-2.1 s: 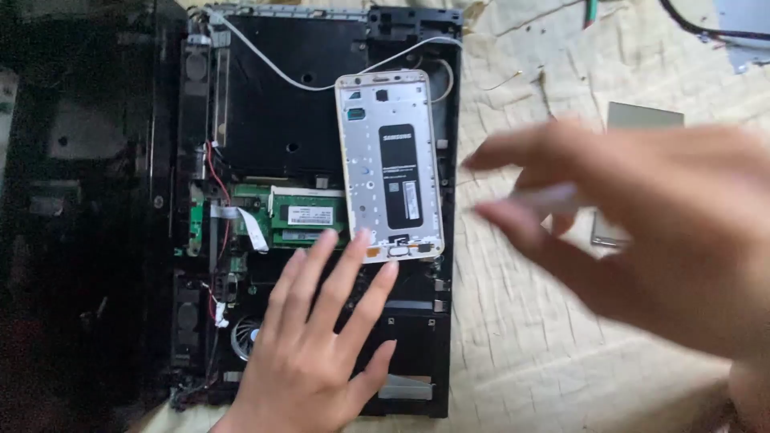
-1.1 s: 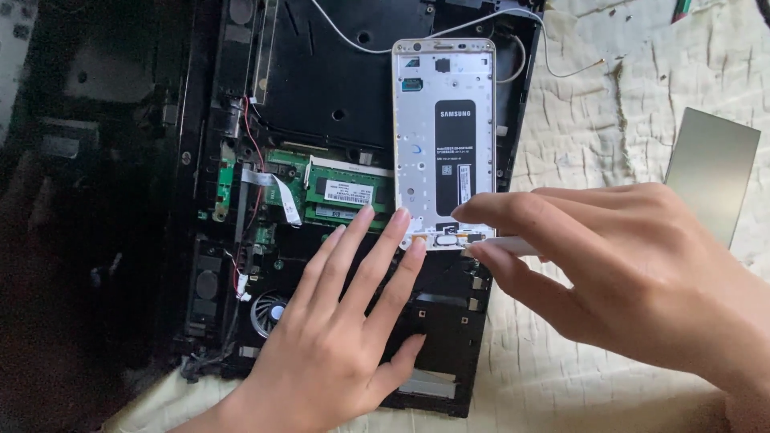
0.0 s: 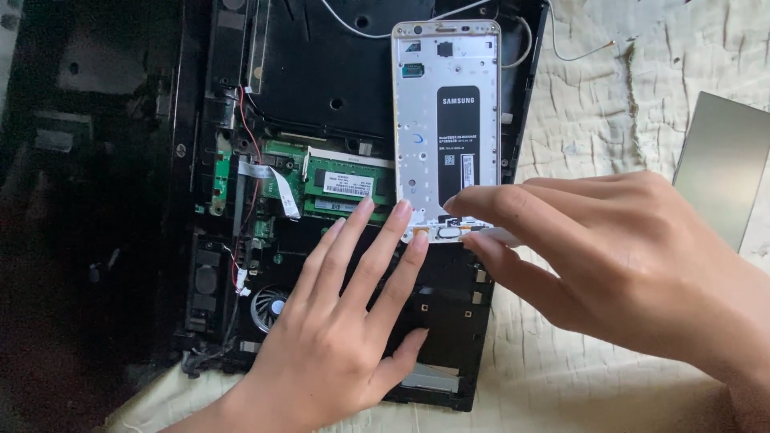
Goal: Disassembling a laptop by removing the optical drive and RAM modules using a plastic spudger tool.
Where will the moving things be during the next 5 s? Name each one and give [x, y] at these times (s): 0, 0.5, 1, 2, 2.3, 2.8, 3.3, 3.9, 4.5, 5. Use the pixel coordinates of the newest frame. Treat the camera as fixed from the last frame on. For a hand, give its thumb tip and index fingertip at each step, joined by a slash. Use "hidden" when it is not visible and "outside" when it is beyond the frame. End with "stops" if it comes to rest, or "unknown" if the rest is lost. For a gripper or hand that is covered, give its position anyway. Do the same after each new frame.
silver Samsung phone frame: [448, 132] [447, 131] [445, 136] [444, 135] [444, 136] [446, 136] [438, 138] [437, 142] [434, 147] [441, 147]
white pen-shaped screwdriver tool: [505, 238] [493, 239] hidden hidden hidden hidden [483, 244] [492, 250] [484, 248] hidden
left hand: [423, 337]/[424, 235] [425, 335]/[423, 234] [423, 335]/[421, 238] [423, 334]/[424, 237] [423, 338]/[423, 239] [423, 337]/[425, 236] [424, 337]/[419, 239] [422, 336]/[417, 241] [420, 339]/[416, 243] [417, 346]/[418, 250]
right hand: [480, 243]/[476, 215] [489, 228]/[491, 218] [478, 266]/[486, 246] [506, 263]/[479, 237] [480, 267]/[496, 243] [517, 263]/[476, 233] [483, 262]/[501, 235] [498, 263]/[498, 229] [481, 264]/[496, 232] [462, 261]/[474, 229]

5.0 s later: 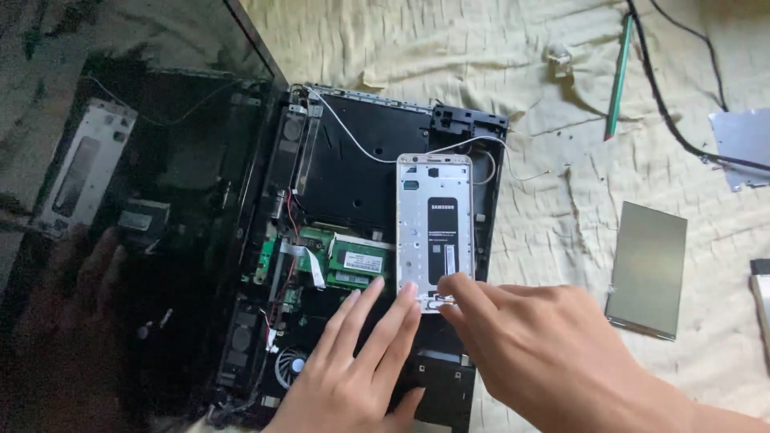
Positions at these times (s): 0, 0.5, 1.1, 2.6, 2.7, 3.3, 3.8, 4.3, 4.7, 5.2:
silver Samsung phone frame: [434, 233] [433, 229] [435, 222] [415, 228] [414, 226] [388, 211] [384, 206] [376, 209] [372, 214] [367, 209]
white pen-shaped screwdriver tool: hidden hidden [459, 302] hidden hidden [454, 279] [445, 280] hidden hidden hidden
left hand: [416, 396]/[418, 310] [416, 394]/[418, 307] [420, 395]/[420, 303] [416, 397]/[421, 313] [415, 398]/[420, 313] [419, 391]/[412, 294] stops
right hand: [451, 319]/[460, 294] [469, 345]/[456, 316] [462, 323]/[472, 298] [500, 333]/[478, 319] [492, 331]/[475, 318] [467, 295]/[471, 284] [466, 293]/[464, 288] [450, 276]/[477, 297] [472, 294]/[459, 286] [449, 278]/[450, 283]

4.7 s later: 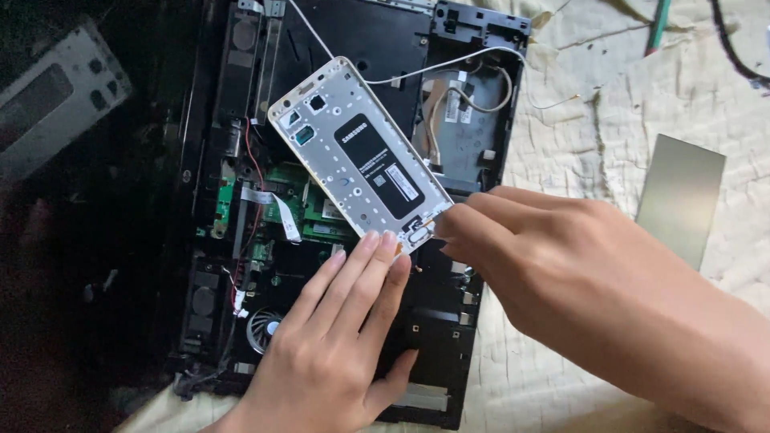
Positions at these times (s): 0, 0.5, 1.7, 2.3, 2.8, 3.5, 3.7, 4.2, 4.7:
white pen-shaped screwdriver tool: hidden hidden [705, 39] [715, 80] [635, 129] [492, 216] [497, 212] [491, 213] [488, 223]
left hand: [410, 359]/[405, 260] [409, 353]/[404, 260] [409, 363]/[418, 267] [399, 358]/[420, 276] [404, 358]/[421, 274] [406, 358]/[409, 268] stops
right hand: [483, 259]/[469, 249] [457, 239]/[458, 246] [744, 35]/[717, 73] [756, 50]/[737, 84] unknown

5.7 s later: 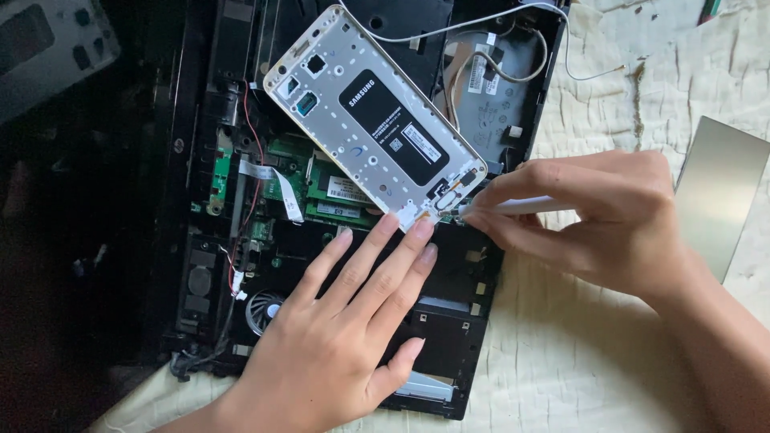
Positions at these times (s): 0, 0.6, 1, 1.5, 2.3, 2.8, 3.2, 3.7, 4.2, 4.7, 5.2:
silver Samsung phone frame: [375, 119] [374, 117] [377, 117] [378, 114] [384, 113] [382, 111] [387, 109] stops
white pen-shaped screwdriver tool: [520, 206] [485, 205] hidden hidden hidden hidden hidden hidden [456, 203] [460, 206] [463, 209]
right hand: [487, 215]/[487, 207] [488, 215]/[485, 225] [448, 211]/[434, 190] [482, 232]/[461, 207] [454, 218]/[480, 210] [474, 249]/[467, 214] [455, 225]/[482, 212] [480, 235]/[485, 229] [458, 228]/[472, 192] [491, 245]/[469, 220] [456, 227]/[478, 190]

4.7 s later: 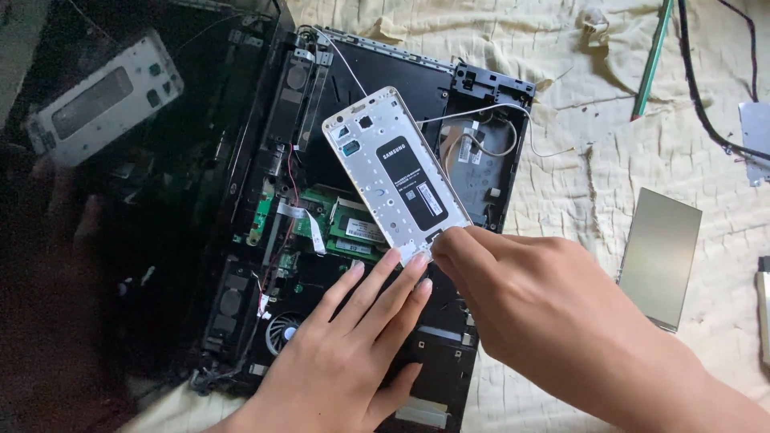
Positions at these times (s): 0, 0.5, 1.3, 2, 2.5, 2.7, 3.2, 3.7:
right hand: [474, 280]/[456, 260] [447, 266]/[462, 238] [443, 261]/[460, 246] [455, 263]/[472, 267] [447, 267]/[469, 258] [471, 281]/[457, 250] [438, 258]/[466, 256] [480, 285]/[456, 267]

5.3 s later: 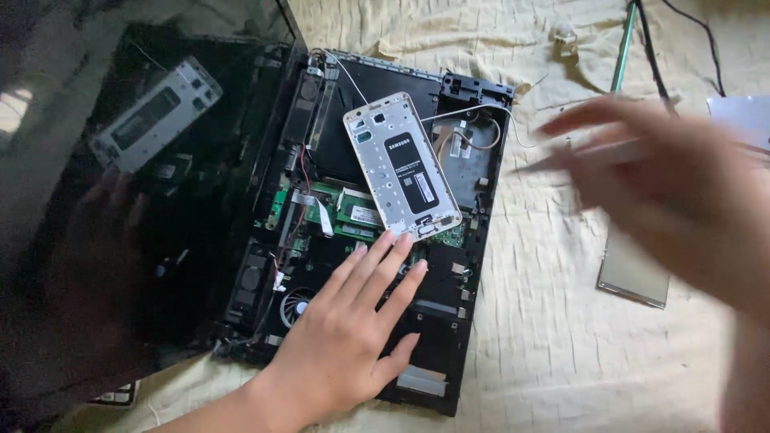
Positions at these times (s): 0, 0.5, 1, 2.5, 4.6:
silver Samsung phone frame: [402, 168] [390, 180] [394, 193] [403, 198] [388, 196]
white pen-shaped screwdriver tool: [596, 155] [699, 161] outside [679, 123] hidden
left hand: [415, 340]/[422, 266] [387, 286]/[396, 248] [425, 212]/[370, 111] [437, 207]/[393, 121] [416, 197]/[388, 115]

